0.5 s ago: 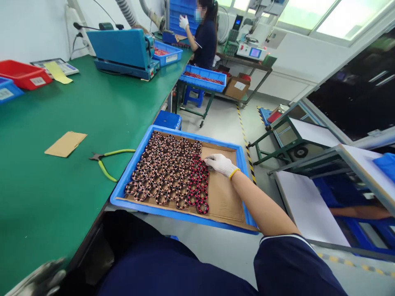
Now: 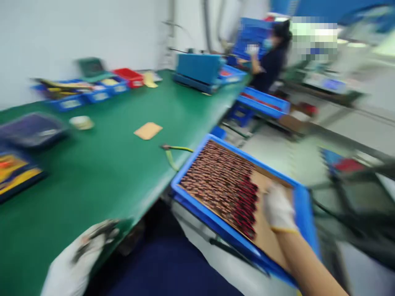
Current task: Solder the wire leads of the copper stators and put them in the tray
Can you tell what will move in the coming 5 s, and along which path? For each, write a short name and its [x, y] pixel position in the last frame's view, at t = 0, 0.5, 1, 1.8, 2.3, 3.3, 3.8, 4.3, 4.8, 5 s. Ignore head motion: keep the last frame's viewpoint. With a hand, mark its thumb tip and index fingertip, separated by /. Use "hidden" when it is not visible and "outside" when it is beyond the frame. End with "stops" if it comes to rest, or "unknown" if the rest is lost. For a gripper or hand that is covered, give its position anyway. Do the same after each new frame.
red copper-wound stator: hidden outside outside [11, 222] [6, 221] outside outside outside outside outside

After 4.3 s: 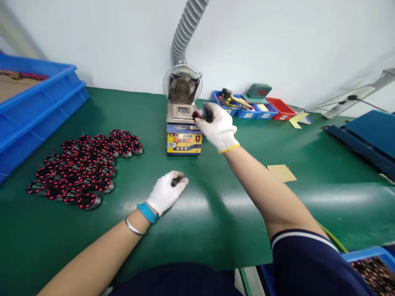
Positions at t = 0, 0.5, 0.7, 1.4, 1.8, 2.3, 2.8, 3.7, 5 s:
red copper-wound stator: [197, 116] [185, 96] [184, 97] [178, 126] [183, 95] [183, 96] [167, 154] [189, 104] [191, 94]
left hand: [186, 179]/[184, 177] [185, 179]/[185, 180] [185, 180]/[185, 179] [174, 167]/[169, 159] [179, 172]/[175, 163] [179, 174]/[176, 164] [171, 167]/[159, 153] [183, 176]/[173, 158] [182, 176]/[174, 159]
right hand: [196, 119]/[201, 106] [184, 103]/[185, 92] [184, 105]/[184, 94] [175, 124]/[179, 119] [183, 102]/[184, 93] [183, 102]/[182, 93] unknown

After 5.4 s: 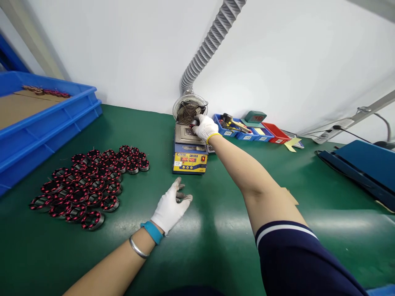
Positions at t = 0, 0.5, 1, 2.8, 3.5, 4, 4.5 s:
red copper-wound stator: [195, 123] [199, 114] [200, 114] [226, 190] stops
left hand: [189, 196]/[181, 178] [189, 196]/[181, 178] [189, 196]/[180, 178] [201, 200]/[194, 187] [183, 201]/[185, 198] [189, 201]/[183, 207] [189, 198]/[182, 207]
right hand: [193, 125]/[193, 119] [201, 124]/[197, 116] [203, 122]/[198, 119] [189, 203]/[189, 202] [187, 202]/[189, 186] stops

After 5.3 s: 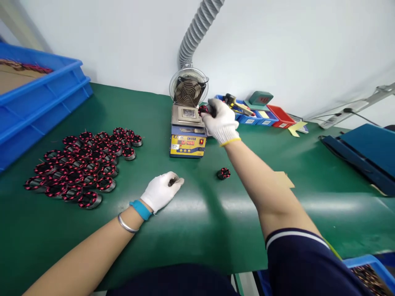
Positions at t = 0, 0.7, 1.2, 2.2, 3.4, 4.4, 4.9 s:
red copper-wound stator: [204, 111] [194, 104] [195, 107] [196, 114] [198, 109] [179, 184] [178, 185]
green-handled cutting pliers: [302, 224] [302, 224] [302, 224] [302, 224] [302, 224] [302, 224] [310, 224]
left hand: [181, 179]/[178, 184] [180, 179]/[179, 175] [175, 173]/[166, 157] [178, 179]/[174, 161] [179, 178]/[175, 163] [189, 192]/[182, 176] [189, 193]/[183, 178]
right hand: [202, 116]/[207, 103] [195, 110]/[193, 99] unknown

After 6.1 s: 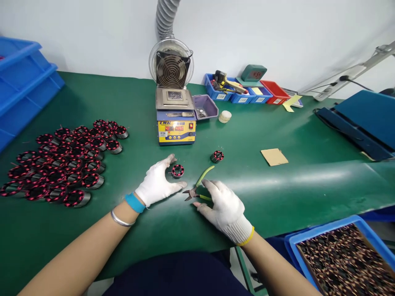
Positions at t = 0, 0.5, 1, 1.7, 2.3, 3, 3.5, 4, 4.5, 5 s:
red copper-wound stator: [178, 171] [173, 174] [217, 161] stops
red copper-wound stator: [114, 146] [114, 146] [114, 146] [145, 156] [163, 171] [169, 171] [174, 165] [176, 164] [177, 162] [184, 79]
green-handled cutting pliers: [199, 192] [208, 189] stops
left hand: [184, 182]/[175, 155] [175, 180]/[172, 156] [167, 156]/[152, 139] [147, 159]/[141, 153] [170, 173]/[164, 167] [167, 173]/[166, 167] [163, 163]/[162, 169] [170, 173]/[166, 176] [166, 167]/[163, 174] [169, 166]/[171, 168]
right hand: [198, 202]/[201, 180] [218, 221]/[206, 176] [189, 211]/[185, 188] [166, 192]/[167, 167] [173, 170]/[171, 169] [170, 173]/[172, 159] [173, 169]/[176, 156] [174, 167]/[178, 155] [175, 164]/[178, 153] [181, 84]/[186, 77]

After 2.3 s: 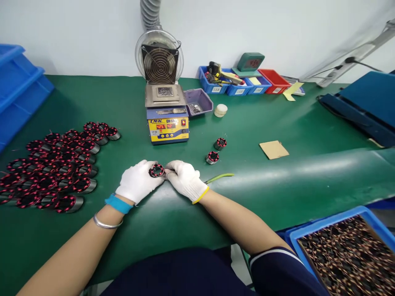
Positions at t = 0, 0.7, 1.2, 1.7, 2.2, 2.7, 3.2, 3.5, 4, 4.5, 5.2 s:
red copper-wound stator: [157, 171] [162, 171] [166, 165] [167, 164] [167, 163] [170, 73] [165, 78] [163, 78] [154, 92] [142, 153] [164, 81]
left hand: [164, 173]/[158, 166] [160, 173]/[160, 167] [152, 164]/[153, 169] [161, 173]/[157, 177] [155, 168]/[154, 175] [161, 166]/[164, 167] [162, 166]/[164, 168] [162, 166]/[164, 168] [158, 161]/[157, 153] [149, 161]/[137, 144] [161, 165]/[150, 147]
right hand: [166, 169]/[164, 169] [162, 173]/[165, 159] [165, 169]/[169, 155] [166, 167]/[170, 154] [166, 164]/[171, 152] [169, 79]/[174, 71] [166, 82]/[168, 74] [166, 83]/[166, 74] [153, 92]/[161, 90] [138, 152]/[143, 158] [162, 83]/[167, 82]

